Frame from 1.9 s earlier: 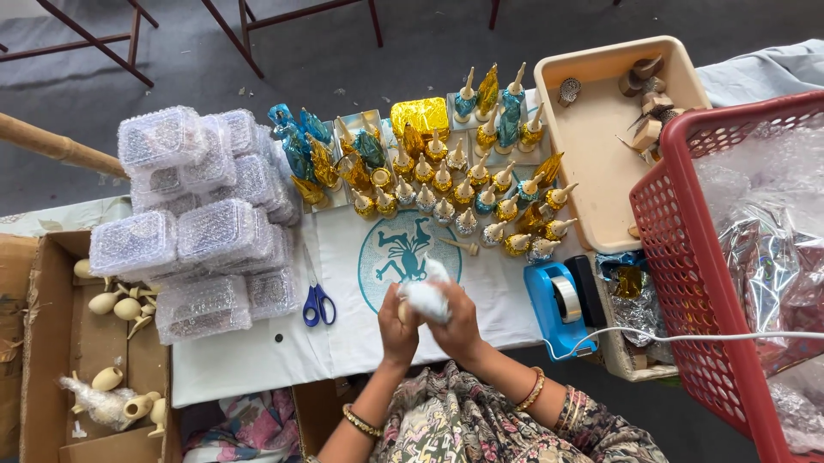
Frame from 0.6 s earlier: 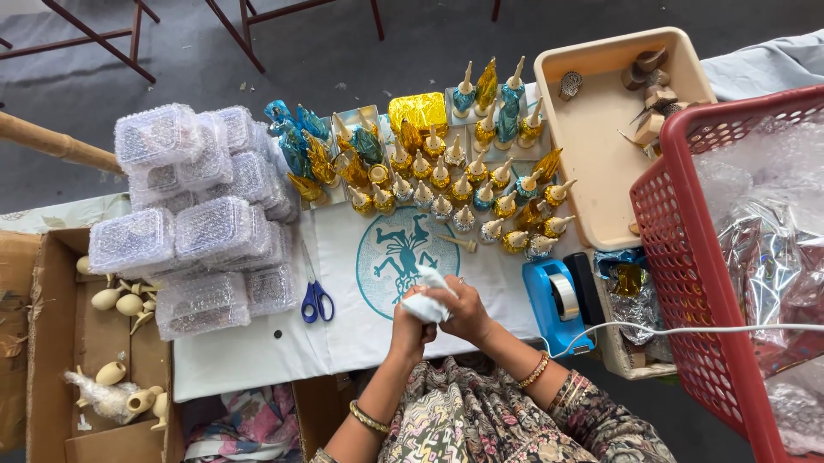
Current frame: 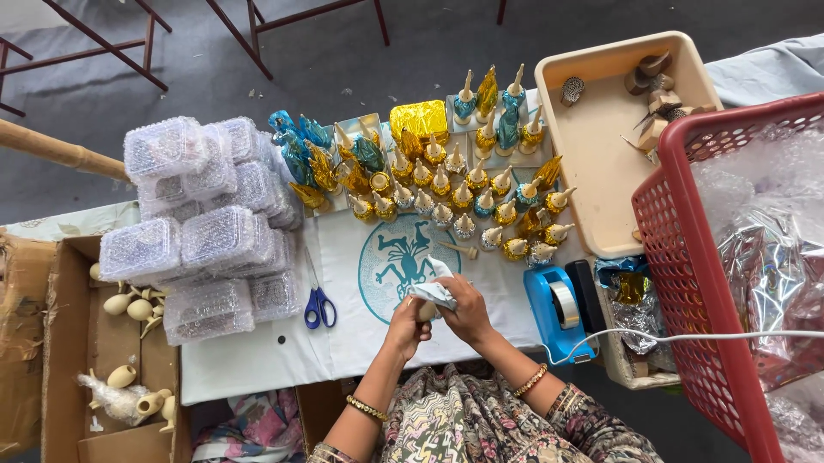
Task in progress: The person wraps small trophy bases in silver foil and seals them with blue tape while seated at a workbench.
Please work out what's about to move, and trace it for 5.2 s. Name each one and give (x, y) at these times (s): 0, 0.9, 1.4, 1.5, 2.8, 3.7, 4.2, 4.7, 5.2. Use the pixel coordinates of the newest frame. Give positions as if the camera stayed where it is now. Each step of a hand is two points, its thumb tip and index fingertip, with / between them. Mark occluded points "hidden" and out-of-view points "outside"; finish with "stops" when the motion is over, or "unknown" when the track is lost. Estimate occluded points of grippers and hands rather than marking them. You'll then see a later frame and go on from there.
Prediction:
egg-shaped wooden trophy base: (426, 310) (387, 252) (382, 245) (382, 245) (382, 245) (382, 245) (387, 247) (403, 248) (404, 248)
small white wiping cloth: (436, 288) (512, 292) (479, 275) (479, 275) (472, 286) (348, 267) (339, 272) stops
slender wooden cone stem: (462, 250) (462, 250) (462, 250) (462, 250) (470, 267) (439, 250) (441, 263) stops
left hand: (418, 292)/(426, 295) (400, 266)/(379, 237) (408, 298)/(385, 267) (410, 302)/(387, 271) (486, 289)/(475, 275) (382, 284)/(361, 256) (398, 256)/(385, 236) (402, 259)/(405, 237) (410, 273)/(397, 239)
right hand: (434, 302)/(435, 283) (476, 305)/(471, 276) (467, 290)/(463, 269) (463, 282)/(457, 264) (478, 289)/(478, 279) (449, 270)/(443, 250) (453, 293)/(448, 263) (490, 308)/(491, 289) (535, 407)/(528, 398)

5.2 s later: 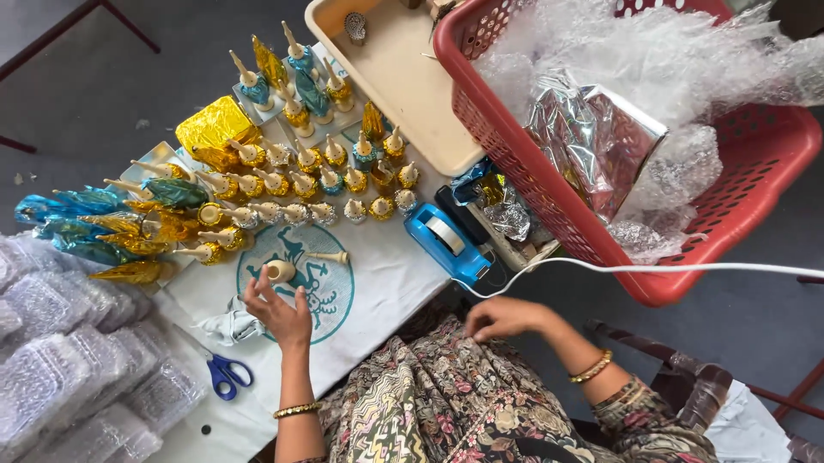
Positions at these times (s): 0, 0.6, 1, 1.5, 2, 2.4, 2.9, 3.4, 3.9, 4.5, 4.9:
egg-shaped wooden trophy base: (279, 271) (276, 275) (276, 275) (276, 275) (276, 275) (276, 275) (279, 278) (294, 304) (302, 313) (289, 296) (288, 311)
silver and blue foil sheet: (510, 216) (510, 222) (492, 215) (431, 241) (305, 311) (306, 324) (302, 324) (268, 324) (279, 315) (250, 317) (252, 320)
left hand: (301, 292)/(264, 270) (314, 299)/(286, 278) (388, 276)/(372, 251) (405, 247)/(402, 251) (290, 327)/(294, 327) (281, 333)/(277, 335) (279, 323)/(273, 323) (264, 337)/(261, 335) (288, 342)/(286, 343) (280, 360)/(280, 332) (313, 347)/(294, 326)
right hand: (477, 341)/(469, 336) (472, 231)/(472, 209) (499, 218)/(514, 196) (512, 215)/(519, 201) (441, 340)/(434, 341) (291, 280)/(260, 265) (277, 296)/(269, 267) (306, 312)/(291, 292) (304, 331)/(299, 311) (295, 310)/(289, 287) (301, 313)/(290, 299)

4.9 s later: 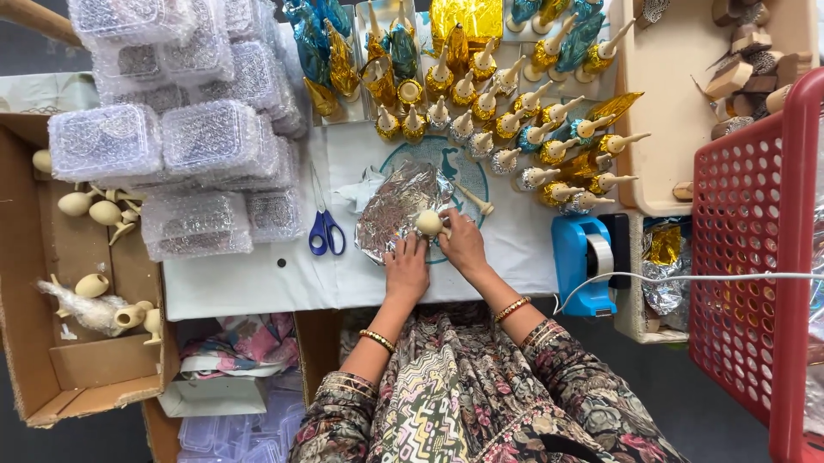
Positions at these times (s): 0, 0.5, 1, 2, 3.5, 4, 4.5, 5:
silver and blue foil sheet: (400, 210) (400, 206) (410, 196) (410, 198) (406, 208) stops
left hand: (425, 266)/(422, 238) (394, 275)/(414, 247) (427, 247)/(438, 238) (421, 243)/(436, 226) (419, 247)/(431, 235) (421, 244)/(434, 229) stops
right hand: (441, 232)/(442, 215) (436, 243)/(438, 223) (440, 243)/(437, 225) (439, 245)/(441, 232) (440, 208)/(445, 180) (429, 210)/(430, 196) (442, 209)/(443, 187) (447, 209)/(447, 201)

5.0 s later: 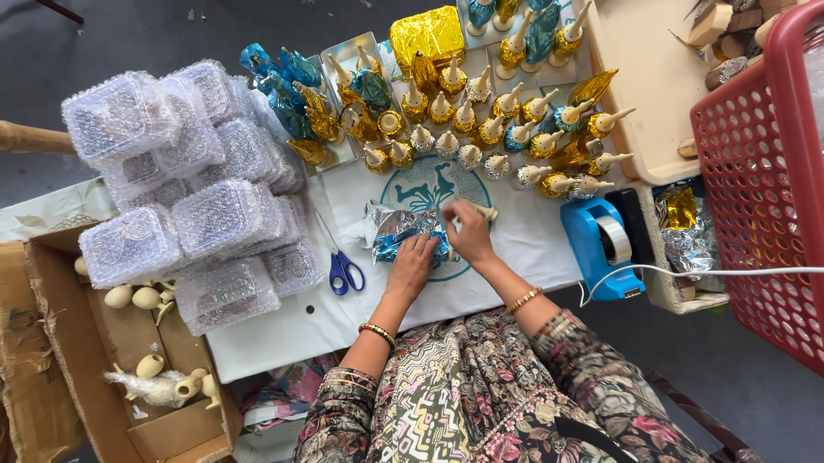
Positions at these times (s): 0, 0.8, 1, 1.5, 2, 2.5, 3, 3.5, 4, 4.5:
silver and blue foil sheet: (407, 233) (415, 242) (411, 241) (406, 242) (404, 242) (406, 239) (404, 240) (406, 243) (399, 244) (390, 238)
left hand: (428, 259)/(437, 239) (409, 256)/(403, 248) (408, 254)/(399, 244) (396, 253)/(398, 241) (393, 254)/(394, 240) (405, 255)/(403, 255) (399, 252)/(396, 253) (400, 251)/(397, 251) (419, 272)/(426, 257) (417, 277)/(426, 262)
right hand: (445, 220)/(443, 212) (433, 275)/(426, 253) (434, 276)/(427, 257) (419, 278)/(425, 247) (417, 267)/(419, 241) (419, 266)/(425, 251) (421, 265)/(425, 252) (423, 250)/(427, 251) (426, 240)/(429, 235) (415, 228)/(418, 221)

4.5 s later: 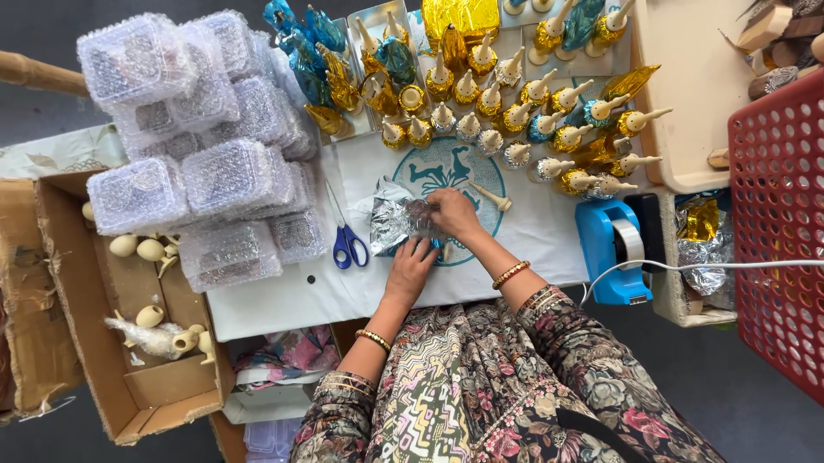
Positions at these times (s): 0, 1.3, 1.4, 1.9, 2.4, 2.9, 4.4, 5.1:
silver and blue foil sheet: (402, 221) (402, 218) (405, 218) (417, 223) (419, 220) (423, 218) (414, 210) (422, 220)
left hand: (425, 264)/(435, 249) (423, 232)/(419, 213) (423, 231)/(416, 209) (413, 223)/(415, 219) (411, 230)/(415, 222) (411, 220)/(417, 220) (410, 215)/(414, 215) (412, 222)/(414, 217)
right hand: (428, 213)/(431, 207) (428, 222)/(428, 221) (428, 224)/(424, 222) (430, 231)/(424, 222) (432, 228)/(426, 217) (430, 227)/(429, 225) (424, 228)/(414, 207) (433, 235)/(427, 211)

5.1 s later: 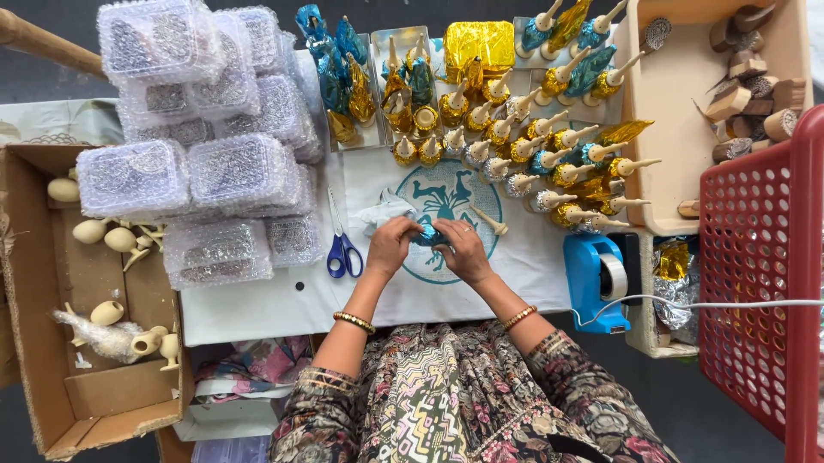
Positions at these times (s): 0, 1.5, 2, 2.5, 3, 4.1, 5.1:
egg-shaped wooden trophy base: (426, 233) (455, 249) (454, 250) (460, 248) (463, 245) (463, 246) (468, 249)
silver and blue foil sheet: (426, 231) (455, 249) (454, 249) (460, 246) (463, 244) (463, 246) (468, 248)
left hand: (415, 233)/(418, 229) (439, 260)/(446, 245) (451, 254)/(447, 250) (459, 265)/(457, 242) (468, 263)/(458, 243) (478, 269)/(460, 229) (484, 271)/(473, 232)
right hand: (436, 248)/(434, 223) (455, 261)/(458, 232) (456, 263)/(454, 233) (461, 261)/(459, 230) (469, 260)/(465, 228) (466, 261)/(478, 233) (471, 266)/(480, 233)

